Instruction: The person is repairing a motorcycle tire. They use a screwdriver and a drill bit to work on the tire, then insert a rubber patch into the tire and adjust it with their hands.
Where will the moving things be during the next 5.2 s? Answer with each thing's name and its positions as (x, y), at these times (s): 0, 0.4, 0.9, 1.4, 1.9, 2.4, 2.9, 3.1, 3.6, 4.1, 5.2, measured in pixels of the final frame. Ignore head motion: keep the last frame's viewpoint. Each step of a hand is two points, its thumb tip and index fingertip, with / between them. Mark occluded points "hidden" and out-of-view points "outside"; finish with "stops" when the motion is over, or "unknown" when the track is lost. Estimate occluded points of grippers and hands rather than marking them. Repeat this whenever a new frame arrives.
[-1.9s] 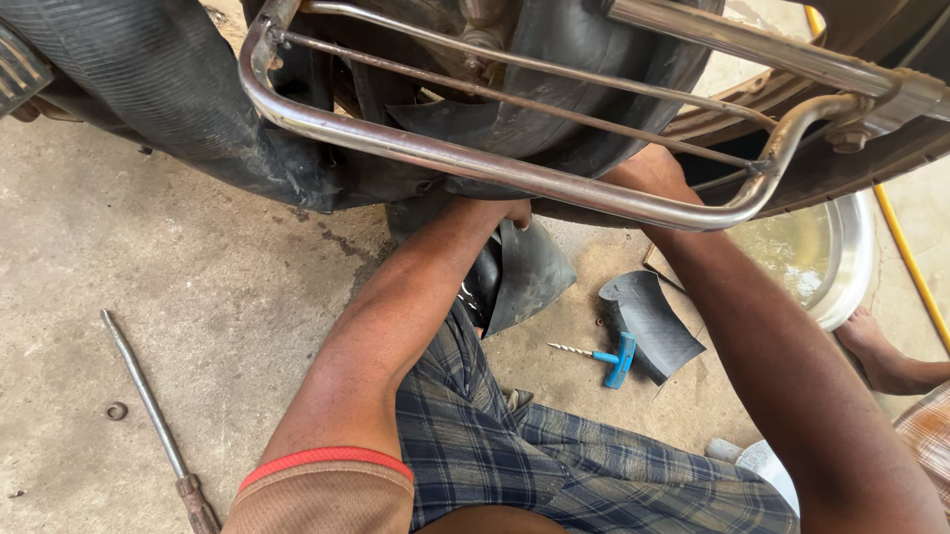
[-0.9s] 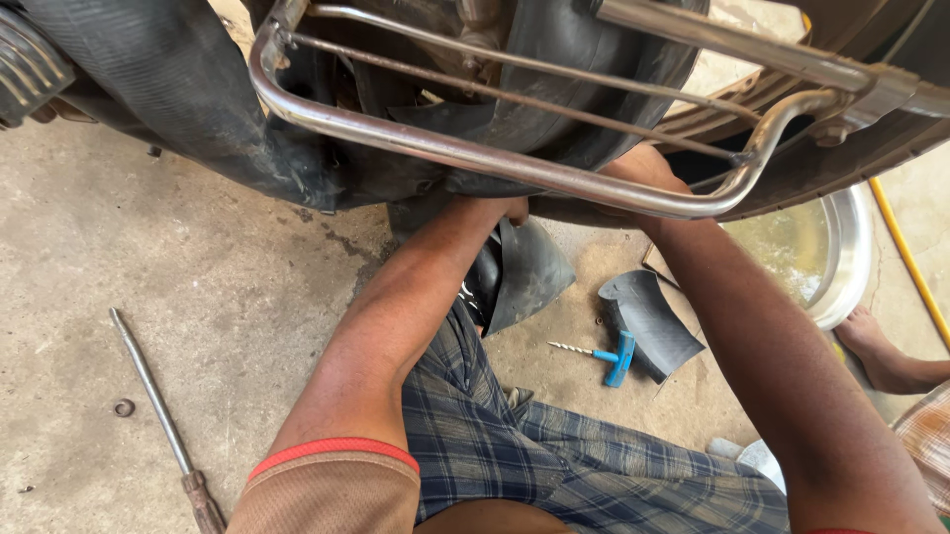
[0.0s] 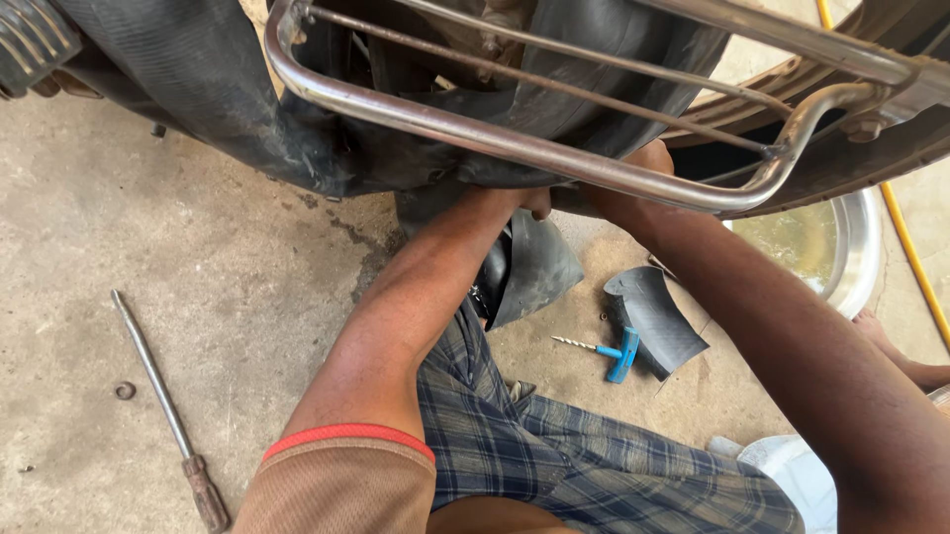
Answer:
small flat screwdriver with dark red handle: hidden hidden hidden hidden hidden (610, 265) (577, 360) stops
motorcycle rear wheel with black tire: (824, 156) (819, 154) (828, 159) (817, 159) (818, 152) (792, 147) (789, 139) (784, 137) (820, 138) (834, 142) (831, 157)
left hand: (540, 200)/(538, 170) (544, 204)/(541, 174) (537, 207)/(537, 176) (540, 207)/(539, 173) (541, 209)/(540, 174) (537, 210)/(536, 170) (530, 190)/(532, 150) (525, 176)/(529, 136) (511, 168)/(521, 134) (519, 152)/(517, 110) (535, 136)/(528, 133)
right hand: (593, 168)/(601, 169) (598, 164)/(608, 167) (634, 160)/(643, 161) (636, 167)/(645, 165) (636, 167)/(647, 168) (621, 294)/(628, 290) (575, 222)/(586, 197) (597, 182)/(605, 166) (569, 199)/(591, 168) (586, 187)/(591, 184) (551, 201)/(567, 170)

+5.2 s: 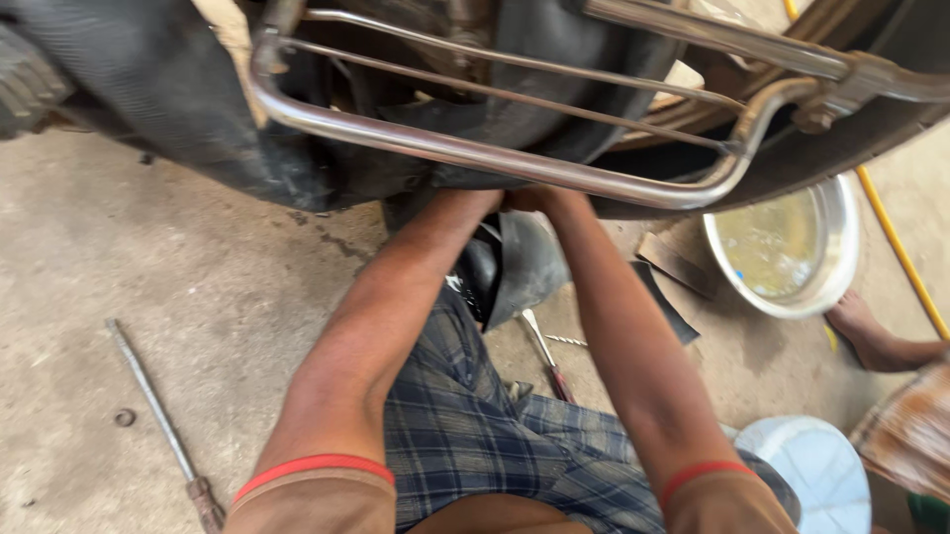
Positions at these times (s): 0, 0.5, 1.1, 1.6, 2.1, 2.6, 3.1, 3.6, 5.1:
motorcycle rear wheel with black tire: (787, 163) (786, 163) (772, 181) (787, 165) (789, 167) (774, 181) (764, 179) (750, 179) (818, 228)
left hand: (508, 151)/(501, 149) (493, 175)/(489, 165) (488, 176)/(486, 162) (489, 157)/(481, 154) (499, 160)/(489, 154) (498, 162)/(489, 154) (504, 173)/(495, 165) (514, 186)/(506, 178) (510, 244)/(506, 237)
right hand: (527, 214)/(540, 183) (580, 212)/(590, 190) (541, 214)/(542, 200) (535, 208)/(537, 187) (552, 205)/(553, 191) (546, 203)/(547, 195) (541, 210)/(543, 205) (538, 208)/(541, 209) (601, 249)/(599, 269)

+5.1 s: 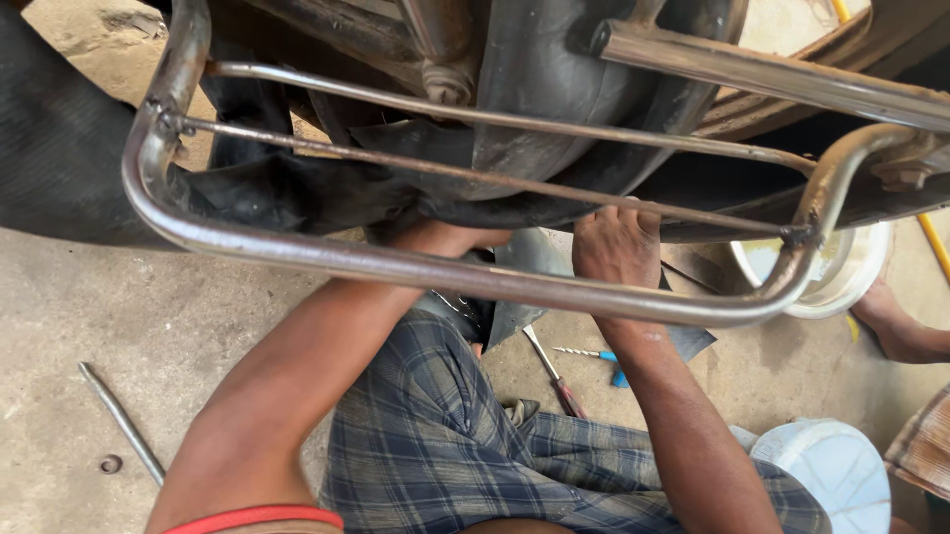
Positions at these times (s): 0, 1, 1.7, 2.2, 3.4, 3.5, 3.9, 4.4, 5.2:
curved dark rubber patch: (684, 332) (684, 332) (684, 332) (684, 332) (655, 320) (655, 322) (660, 286) hidden hidden
motorcycle rear wheel with black tire: (846, 185) (791, 290) (803, 260) (809, 214) (630, 195) (640, 192) (748, 149) (781, 134) (824, 116)
left hand: (505, 221)/(501, 213) (467, 275)/(469, 267) (493, 238)/(488, 231) (504, 218)/(501, 206) (484, 187)/(479, 166) (491, 191)/(487, 170) (517, 205)/(516, 180) (505, 177)/(503, 148) (505, 184)/(507, 149)
right hand: (601, 221)/(600, 243) (604, 296)/(593, 300) (581, 285)/(604, 286) (577, 261)/(578, 259) (632, 353)/(661, 328) (627, 343)/(652, 324) (641, 305)/(648, 299) (519, 211)/(522, 195) (517, 202)/(523, 167)

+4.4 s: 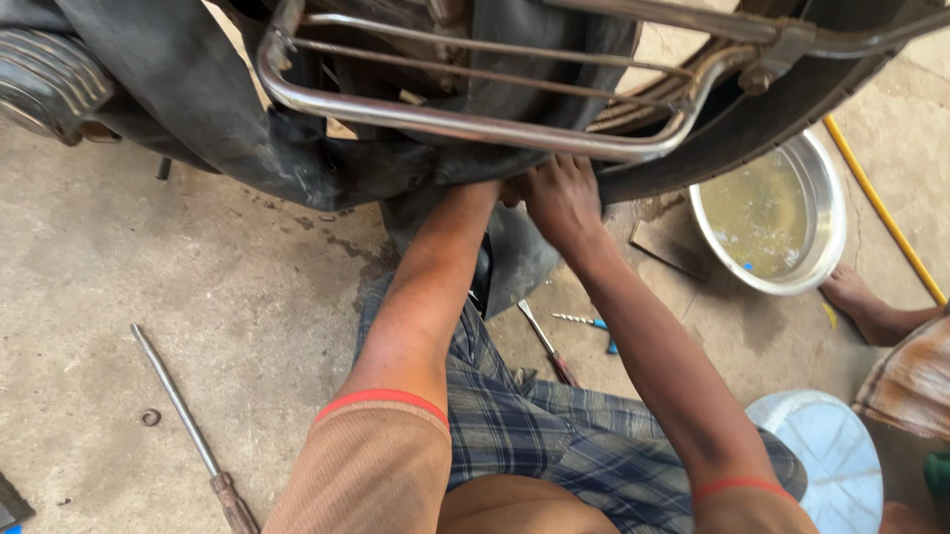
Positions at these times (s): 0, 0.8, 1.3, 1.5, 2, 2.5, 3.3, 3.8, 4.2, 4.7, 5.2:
motorcycle rear wheel with black tire: (742, 133) (778, 119) (775, 131) (772, 142) (764, 140) (755, 144) (712, 193) (712, 208) (686, 202) (704, 194) (667, 196)
left hand: (515, 168)/(515, 146) (515, 173)/(518, 146) (519, 181)/(528, 153) (526, 156)/(532, 135) (513, 185)/(525, 151) (521, 189)/(524, 156) (541, 246)/(546, 205) (583, 227)/(578, 226) (587, 215)/(577, 211) (589, 278)/(578, 223) (547, 239)/(560, 178)
right hand: (526, 190)/(530, 177) (525, 184)/(531, 156) (553, 178)/(568, 147) (550, 203)/(567, 169) (561, 177)/(566, 176) (543, 208)/(555, 177) (557, 252)/(565, 223) (661, 386)/(687, 367) (728, 411)/(761, 408) outside (806, 418)/(788, 409)

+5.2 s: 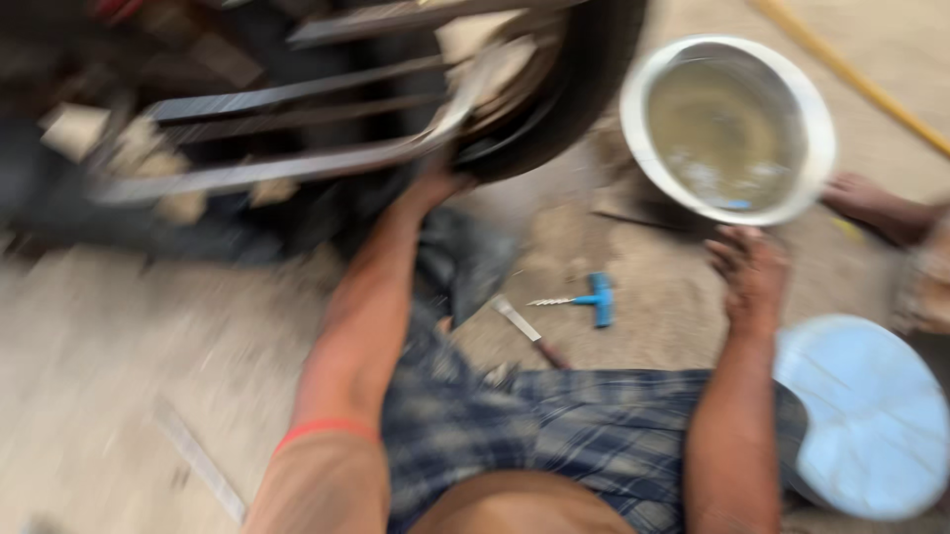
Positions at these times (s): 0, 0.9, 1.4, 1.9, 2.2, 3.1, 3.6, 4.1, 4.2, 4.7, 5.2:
long black inner-tube rubber strip: (468, 264) (499, 226) (472, 230) (472, 230) (472, 230) (592, 216) (600, 195) (549, 129) (577, 150) (515, 156) (569, 96)
motorcycle rear wheel with black tire: (564, 96) (501, 82) (476, 79) (524, 43) outside stops
left hand: (475, 182)/(462, 126) (455, 118)/(419, 80) (453, 139)/(419, 102) (472, 161)/(438, 90) (461, 242)/(445, 187) (415, 207)/(354, 153) (555, 255)/(539, 199) (658, 249)/(627, 163) (638, 246)/(648, 203) (481, 127)/(526, 97) (694, 148)/(705, 121)
right hand: (751, 226)/(737, 226) (559, 229)/(555, 212) (650, 180)/(643, 175) (736, 117)/(733, 116) (663, 133)/(669, 115) (673, 127)/(644, 121) (667, 85)/(649, 89) (506, 357)/(501, 315) (488, 378)/(485, 341) (592, 285)/(612, 255) (431, 371)/(414, 329)

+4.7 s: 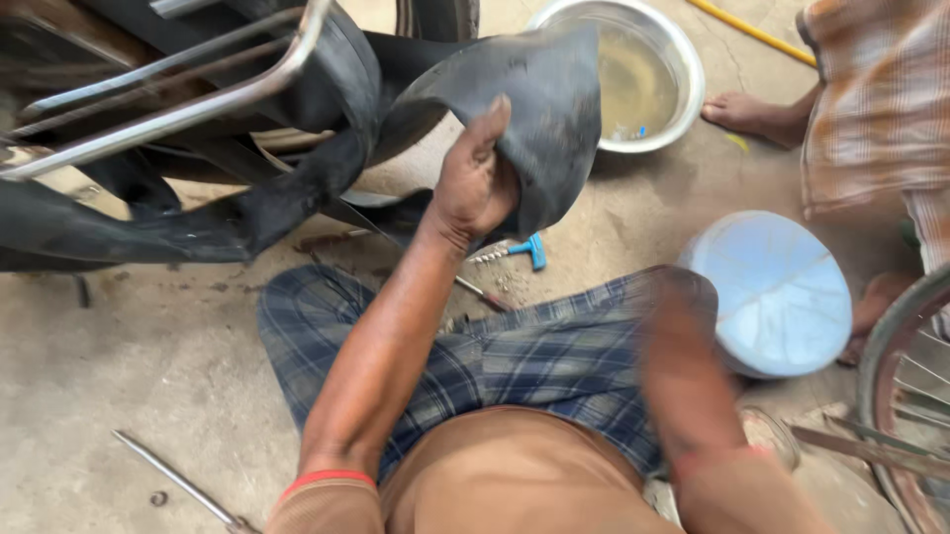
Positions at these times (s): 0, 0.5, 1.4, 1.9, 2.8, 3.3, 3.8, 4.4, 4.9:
long black inner-tube rubber strip: (534, 126) (567, 91) (454, 121) (394, 50) (451, 60) (463, 83) (486, 113) (476, 132) (489, 126)
motorcycle rear wheel with black tire: (438, 30) (438, 30) (438, 30) (438, 30) (438, 30) outside (484, 7) (492, 1) outside
left hand: (499, 114)/(531, 96) (659, 142)/(663, 127) (410, 194)/(369, 188) (459, 170)/(434, 157) (371, 134)/(344, 109) (402, 182)/(391, 142) (413, 175)/(401, 148) (416, 171)/(412, 162) (405, 146)/(421, 141)
right hand: (577, 277)/(591, 252) (446, 341)/(428, 306) (467, 190)/(449, 166) (397, 53)/(395, 24) (402, 41)/(407, 32) (390, 71)/(391, 56) (392, 122)/(395, 107) (393, 124)/(394, 105) (385, 128)/(386, 108)

